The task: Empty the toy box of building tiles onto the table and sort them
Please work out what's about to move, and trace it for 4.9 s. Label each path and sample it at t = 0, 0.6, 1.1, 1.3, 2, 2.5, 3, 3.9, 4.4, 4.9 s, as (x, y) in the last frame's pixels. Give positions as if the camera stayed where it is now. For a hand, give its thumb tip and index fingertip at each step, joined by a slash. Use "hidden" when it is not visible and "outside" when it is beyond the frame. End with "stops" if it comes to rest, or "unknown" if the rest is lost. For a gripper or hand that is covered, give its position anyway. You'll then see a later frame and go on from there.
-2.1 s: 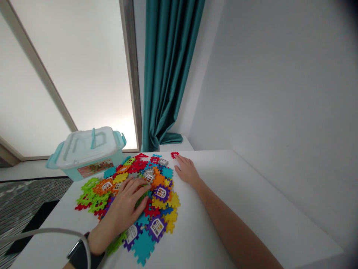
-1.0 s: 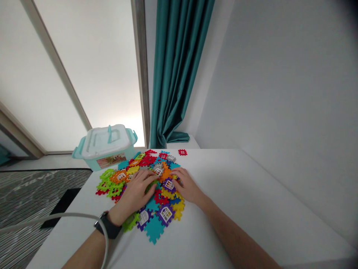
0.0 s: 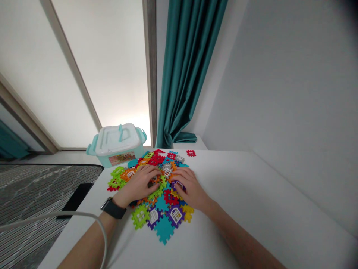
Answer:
lime green window tile: (162, 182) (162, 182) (168, 176) (168, 175) (165, 177) (171, 177) (170, 172) (166, 172) (170, 177) (170, 177)
left hand: (158, 184)/(163, 177) (159, 179)/(161, 173) (159, 179)/(161, 172) (163, 184)/(165, 169) (163, 185)/(164, 170) (164, 176)/(165, 181) (165, 178)/(164, 166) (162, 180)/(162, 167) (162, 173)/(163, 177) (163, 172)/(162, 181)
right hand: (175, 185)/(169, 182) (165, 188)/(162, 183) (175, 182)/(172, 179) (174, 182)/(171, 179) (175, 182)/(167, 179) (176, 179)/(170, 171) (175, 180)/(172, 169) (176, 179)/(170, 176) (176, 174)/(174, 176) (176, 172)/(175, 177)

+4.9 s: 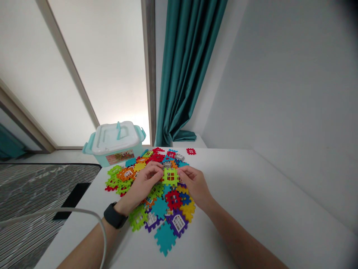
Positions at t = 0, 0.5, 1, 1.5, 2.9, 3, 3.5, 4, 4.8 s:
lime green window tile: (171, 176) (170, 174) (167, 173) (169, 176) (210, 174) (208, 173) (205, 171) (203, 157) (202, 151)
left hand: (163, 171)/(162, 180) (164, 174)/(164, 174) (166, 184)/(161, 169) (166, 184)/(163, 170) (195, 179)/(196, 174) (197, 181)/(197, 175) (201, 186)/(199, 188) stops
right hand: (176, 171)/(175, 176) (180, 177)/(174, 175) (173, 184)/(173, 175) (171, 185)/(170, 175) (212, 180)/(207, 174) (211, 180)/(206, 175) (209, 185)/(202, 174) (205, 167)/(201, 158) (203, 160)/(200, 152)

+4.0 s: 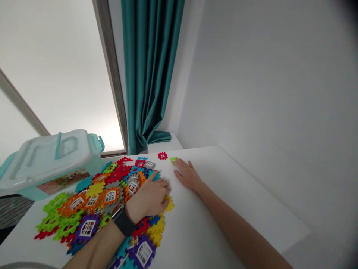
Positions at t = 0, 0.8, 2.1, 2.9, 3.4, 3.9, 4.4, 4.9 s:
orange tile with white window: (110, 197) (110, 197) (110, 197) (110, 197) (110, 198) (115, 195) (122, 196) (108, 193)
left hand: (169, 199)/(170, 199) (168, 197)/(170, 197) (168, 192)/(170, 186) (115, 199)/(121, 195) (111, 207)/(116, 190) (116, 205)/(117, 186) (123, 207)/(123, 186) (110, 201)/(115, 189)
right hand: (176, 172)/(172, 162) (175, 164)/(171, 155) (176, 167)/(171, 160) (139, 190)/(131, 187) (139, 197)/(133, 189) (141, 195)/(133, 188) (138, 201)/(124, 199) (137, 202)/(127, 204)

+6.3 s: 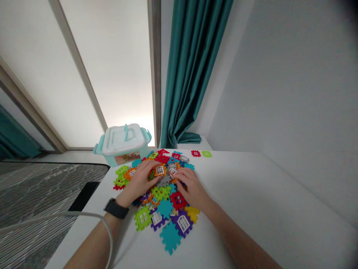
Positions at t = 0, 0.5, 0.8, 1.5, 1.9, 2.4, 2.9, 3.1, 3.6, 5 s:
orange tile with white window: (160, 170) (172, 178) (174, 178) (172, 175) (177, 174) (176, 178) (172, 176) (171, 176) (171, 176) (205, 173)
left hand: (160, 176)/(162, 166) (170, 185)/(173, 172) (172, 184)/(173, 172) (168, 173)/(168, 178) (174, 178)/(177, 179) (172, 186)/(174, 170) (169, 183)/(168, 170) (169, 183)/(168, 170) (170, 185)/(168, 170) (168, 182)/(171, 177)
right hand: (178, 183)/(172, 180) (177, 178)/(177, 180) (177, 177)/(177, 181) (176, 183)/(174, 177) (176, 183)/(175, 179) (183, 177)/(180, 180) (178, 183)/(176, 171) (177, 185)/(173, 173) (176, 184)/(173, 180) (208, 176)/(205, 173)

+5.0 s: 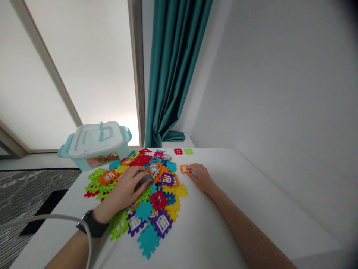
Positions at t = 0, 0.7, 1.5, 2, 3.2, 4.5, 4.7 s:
orange tile with white window: (186, 170) (182, 162) stops
solid turquoise tile: (171, 167) (171, 167) (171, 167) (171, 167) (171, 166) (154, 175) (153, 178)
right hand: (189, 173)/(186, 170) (183, 175)/(179, 167) (183, 174)/(178, 166) (186, 172)/(180, 166) (176, 171)/(173, 168) (163, 180)/(159, 177) (162, 182)/(158, 179)

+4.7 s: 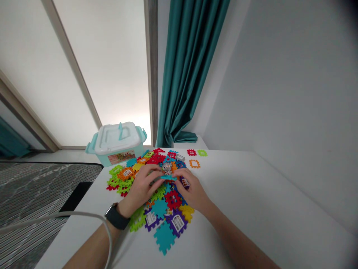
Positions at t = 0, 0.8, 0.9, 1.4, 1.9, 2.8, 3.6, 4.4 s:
left hand: (162, 179)/(164, 177) (166, 186)/(165, 172) (165, 186)/(165, 172) (163, 186)/(163, 172) (164, 187)/(165, 174) (157, 174)/(159, 172) (163, 180)/(163, 178) (159, 177)/(162, 175)
right hand: (177, 182)/(173, 179) (176, 178)/(173, 169) (176, 179)/(172, 169) (175, 186)/(169, 171) (174, 188)/(168, 174) (175, 185)/(171, 181) (175, 185)/(173, 179) (173, 189)/(168, 179)

